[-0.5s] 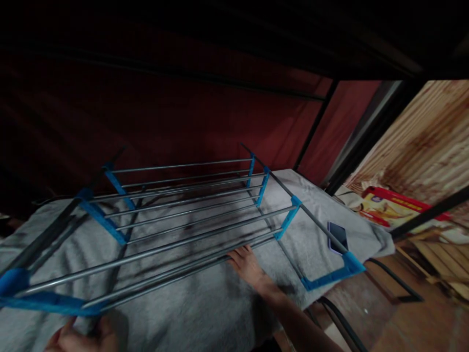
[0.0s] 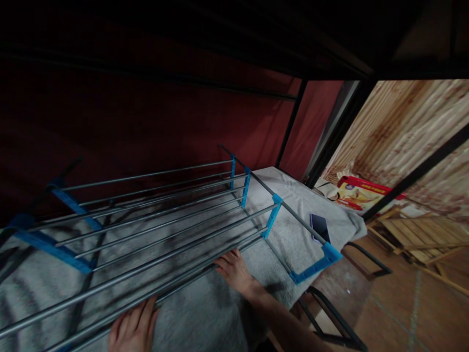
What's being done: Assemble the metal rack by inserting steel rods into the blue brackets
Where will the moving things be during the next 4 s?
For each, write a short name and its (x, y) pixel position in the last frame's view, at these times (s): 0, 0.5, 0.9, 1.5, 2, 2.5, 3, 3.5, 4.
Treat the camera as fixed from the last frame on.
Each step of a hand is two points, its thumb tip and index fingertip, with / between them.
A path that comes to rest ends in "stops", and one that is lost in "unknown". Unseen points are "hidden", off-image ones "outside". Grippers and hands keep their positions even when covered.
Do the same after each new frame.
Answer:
right hand: (217, 268)/(209, 267) (266, 250)/(266, 241) (266, 244)/(265, 235) (262, 243)/(266, 239) stops

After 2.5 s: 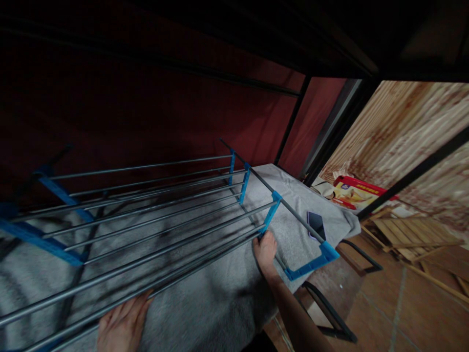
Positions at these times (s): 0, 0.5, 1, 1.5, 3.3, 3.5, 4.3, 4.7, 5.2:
right hand: (258, 239)/(261, 237) (259, 240)/(261, 236) (258, 240)/(260, 236) (258, 239)/(260, 237) (223, 266)/(215, 254) (209, 266)/(203, 263) (212, 267)/(206, 266) stops

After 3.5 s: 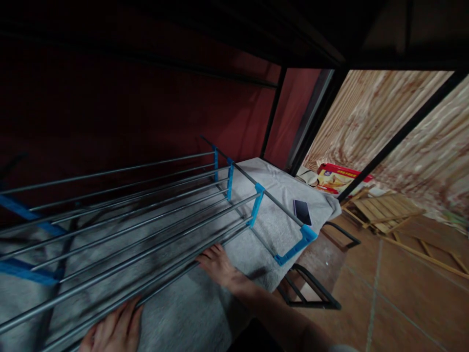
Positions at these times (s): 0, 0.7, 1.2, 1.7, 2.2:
metal rack with blue brackets: (161, 223) (166, 228) stops

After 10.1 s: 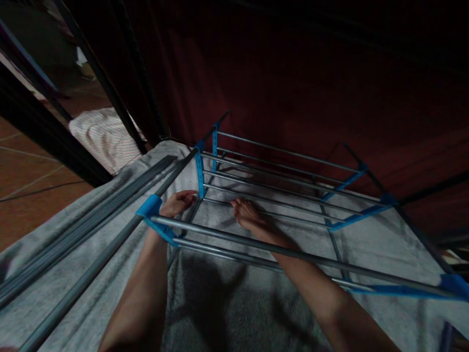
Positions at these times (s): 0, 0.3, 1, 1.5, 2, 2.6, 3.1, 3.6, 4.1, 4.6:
left hand: (197, 196)/(194, 194) (202, 197)/(202, 192) (206, 200)/(204, 198) (207, 198)/(206, 197) (208, 197)/(206, 197) (207, 196)/(203, 195) (209, 196)/(205, 194) (205, 197)/(203, 196) (173, 196)/(173, 194) unknown
right hand: (236, 210)/(229, 209) (231, 207)/(228, 208) (228, 205)/(221, 198) (227, 205)/(226, 205) (231, 205)/(232, 204) (233, 207)/(235, 208) (233, 206)/(234, 207) (235, 208)/(235, 205) (268, 227)/(260, 221) (277, 302)/(265, 288)

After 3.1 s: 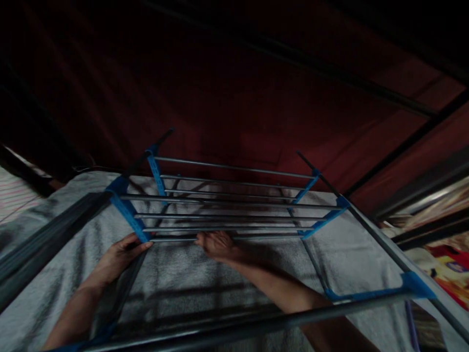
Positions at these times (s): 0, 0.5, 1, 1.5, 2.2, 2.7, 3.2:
metal rack with blue brackets: (231, 237) (231, 235) (240, 233) stops
left hand: (156, 245)/(153, 239) (149, 248)/(149, 244) (94, 261)/(92, 259) unknown
right hand: (196, 244)/(199, 243) (199, 246)/(199, 241) (240, 264)/(230, 258) outside outside outside outside

